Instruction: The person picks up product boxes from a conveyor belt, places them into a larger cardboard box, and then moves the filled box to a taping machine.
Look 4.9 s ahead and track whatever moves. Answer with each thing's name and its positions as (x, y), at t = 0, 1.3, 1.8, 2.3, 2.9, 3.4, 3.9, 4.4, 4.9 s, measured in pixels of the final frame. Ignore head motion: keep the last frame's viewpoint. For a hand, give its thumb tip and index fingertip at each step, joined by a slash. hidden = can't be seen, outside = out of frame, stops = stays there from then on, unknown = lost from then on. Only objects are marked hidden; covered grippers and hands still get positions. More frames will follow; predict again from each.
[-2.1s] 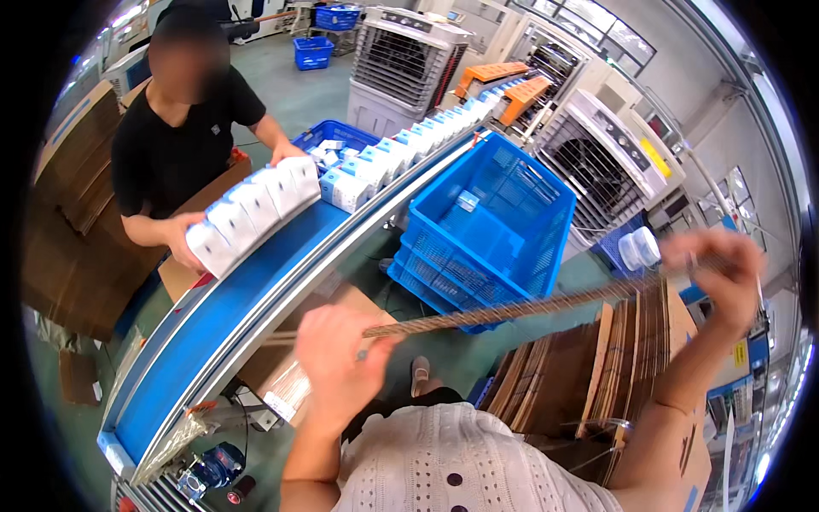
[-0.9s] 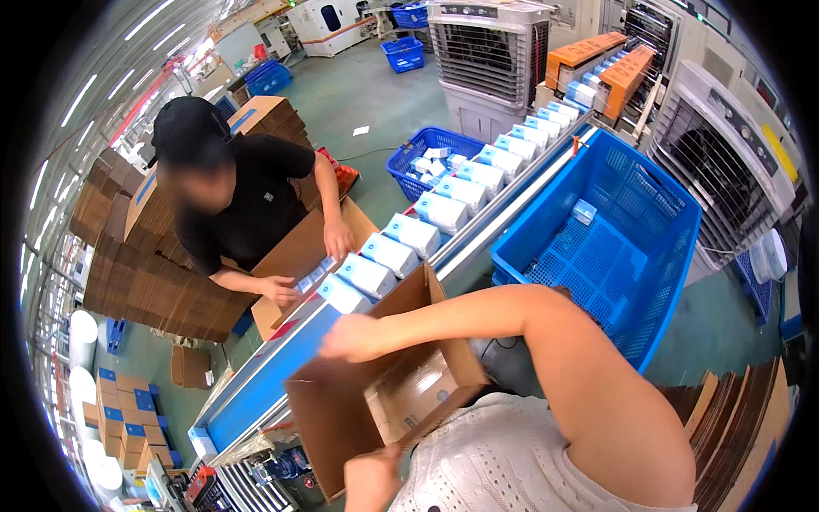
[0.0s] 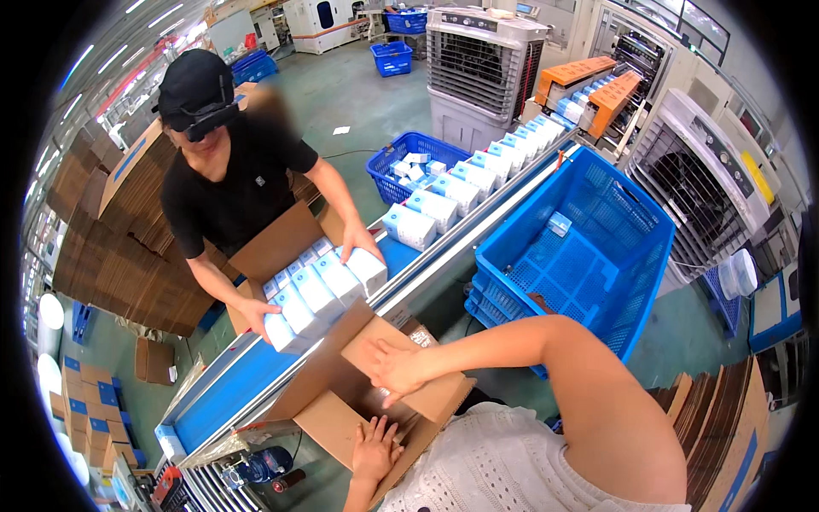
brown cardboard carton: (374, 390) (336, 432) (381, 365) (389, 372) (385, 372) (391, 372) (399, 365) (392, 372) (393, 370)
left hand: (402, 447)/(393, 423) (266, 494)/(270, 481) (323, 430)/(331, 429) (342, 412)/(324, 404) (332, 432)/(318, 424) (371, 425)/(358, 422) (374, 419)/(369, 416) (372, 432)/(362, 428) (372, 428)/(361, 425)
right hand: (392, 400)/(389, 376) (385, 381)/(396, 375) (368, 441)/(362, 418) (439, 348)/(445, 336) (449, 345)/(449, 330) (448, 343)/(444, 337) (459, 338)/(458, 330) (447, 345)/(453, 342) (449, 338)/(450, 333)

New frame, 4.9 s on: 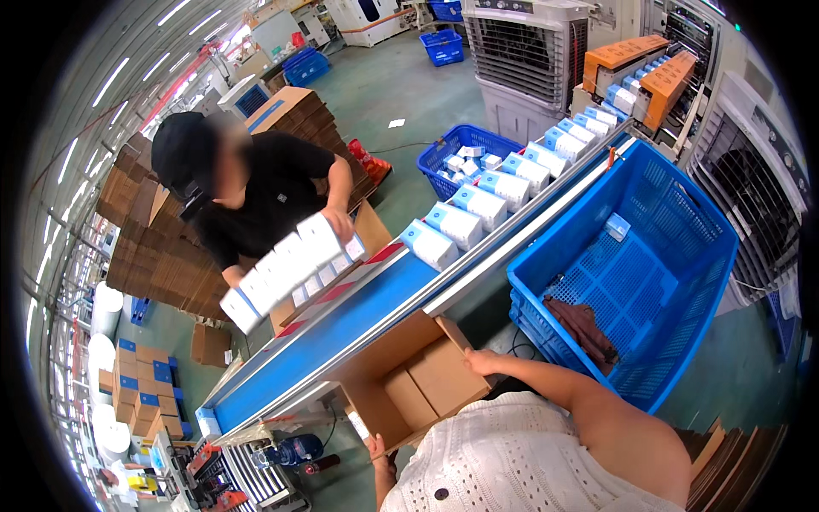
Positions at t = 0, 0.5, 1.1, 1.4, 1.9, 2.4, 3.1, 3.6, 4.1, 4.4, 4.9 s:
brown cardboard carton: (406, 385) (409, 374) (414, 367) (415, 368) (418, 366) (421, 365) (437, 359) (450, 365) (468, 326) (473, 281) (490, 284)
row of five blue-and-white product boxes: (480, 205) (480, 205) (480, 205) (480, 205) (480, 205) (480, 205) (480, 205) (480, 205) (480, 205) (359, 186) (365, 221)
right hand: (464, 361)/(469, 355) (464, 353)/(471, 347) (467, 347)/(473, 342) (469, 345)/(475, 340) (473, 344)/(478, 338) (476, 343)/(481, 337) (494, 335)/(497, 330) (504, 330)/(507, 329) (530, 289)/(537, 288) (522, 207)/(527, 210) (401, 218)/(420, 204)

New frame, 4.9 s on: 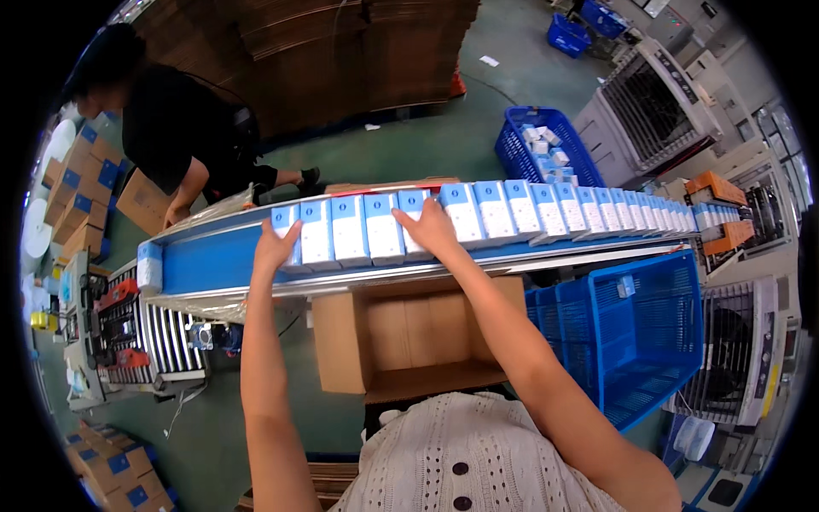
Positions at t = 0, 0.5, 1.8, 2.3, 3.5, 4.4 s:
row of five blue-and-white product boxes: (349, 232) (442, 354) (451, 368) (451, 368) (451, 368) hidden
row of five blue-and-white product boxes: (522, 209) (522, 209) (393, 231) (454, 337) (475, 325) (475, 325)
row of five blue-and-white product boxes: hidden hidden (566, 220) (566, 220) (429, 224) (465, 375)
row of five blue-and-white product boxes: hidden hidden hidden hidden (609, 222) (576, 224)
left hand: (295, 224)/(271, 222) (373, 369)/(343, 334) (323, 229)/(302, 223) (422, 336)/(388, 323) (380, 215)/(356, 214) (451, 247)/(440, 232)
right hand: (396, 214)/(424, 209) (495, 346)/(516, 329) (458, 221)/(482, 216) (489, 338)/(503, 323) (502, 208)/(513, 203) (632, 231)/(635, 236)

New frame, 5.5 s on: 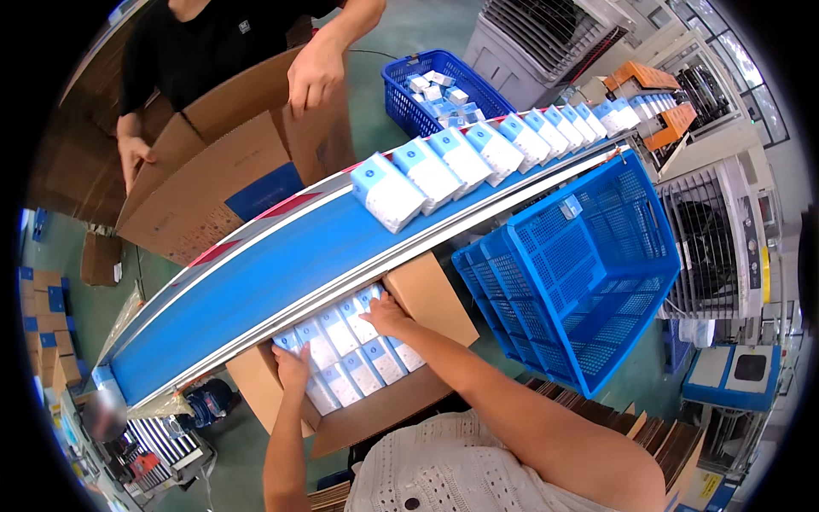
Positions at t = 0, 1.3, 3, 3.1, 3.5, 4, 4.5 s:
brown cardboard carton: (356, 358) (356, 358) (356, 358) (356, 358) (356, 358) (356, 358) (384, 338)
row of five blue-and-white product boxes: (338, 332) (379, 325) (379, 325) (379, 325) (379, 325) hidden hidden
row of five blue-and-white product boxes: (459, 160) (356, 201) (406, 375) stops
row of five blue-and-white product boxes: hidden (552, 129) (410, 192) (403, 193) (387, 274) (372, 324) (374, 319)
left hand: (307, 344)/(276, 344) (298, 200)/(261, 209) (343, 197)/(296, 193) (338, 199)/(292, 195) (324, 356)/(240, 352) (316, 365)/(312, 373) (389, 367)/(382, 338)
right hand: (361, 315)/(375, 305) (410, 159)/(426, 149) (459, 155)/(467, 148) (451, 157)/(461, 149) (478, 265)/(487, 215) (430, 298)/(436, 293) (487, 264)/(489, 265)

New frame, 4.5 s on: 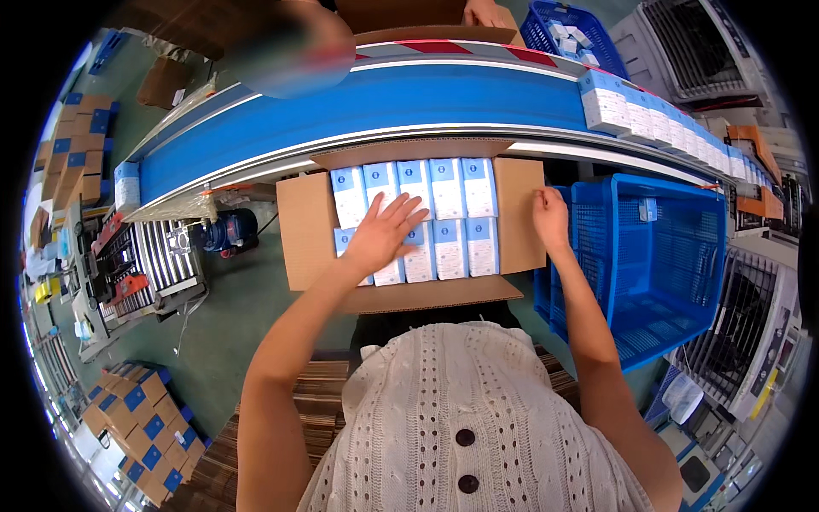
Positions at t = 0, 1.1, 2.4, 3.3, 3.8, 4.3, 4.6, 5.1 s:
brown cardboard carton: (412, 227) (407, 226) (400, 236) (267, 314) (167, 276) (141, 251) (132, 246) (118, 252)
left hand: (405, 236)/(412, 207) (338, 221)/(325, 194) (331, 225)/(311, 221) (207, 333)/(221, 326) (115, 268)/(118, 274) (137, 249)/(128, 247) (126, 242)/(118, 243) (167, 276)/(174, 278)
right hand: (535, 194)/(536, 197) (500, 241)/(513, 235) (457, 238)/(466, 235) (278, 264)/(277, 278) (198, 252)/(195, 257) (149, 235)/(157, 233) (135, 226)/(141, 223) (207, 265)/(214, 264)

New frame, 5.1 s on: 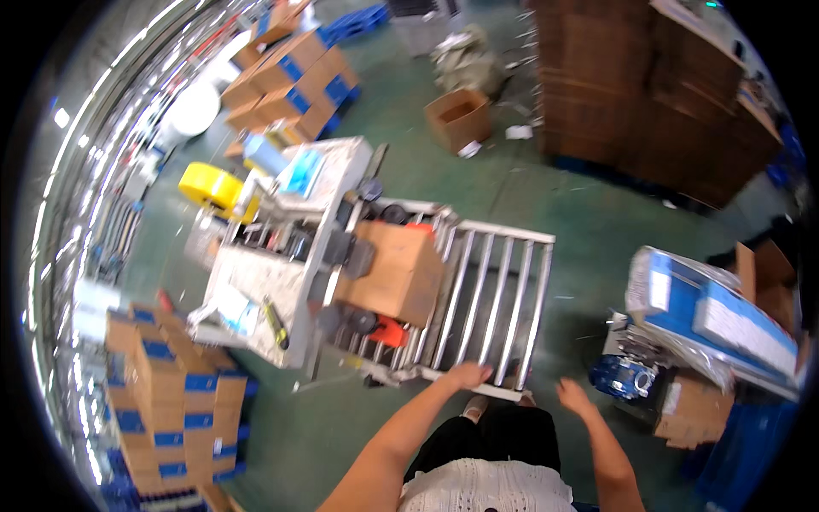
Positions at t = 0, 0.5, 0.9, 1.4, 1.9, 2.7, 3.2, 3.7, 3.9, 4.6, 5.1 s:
brown cardboard carton: hidden hidden hidden hidden hidden hidden hidden (752, 436) hidden (723, 432) (757, 430)
left hand: (489, 370)/(483, 372) (506, 382)/(503, 380) (617, 380)/(614, 380) (644, 435)/(639, 432) unknown
right hand: (558, 389)/(561, 390) outside unknown

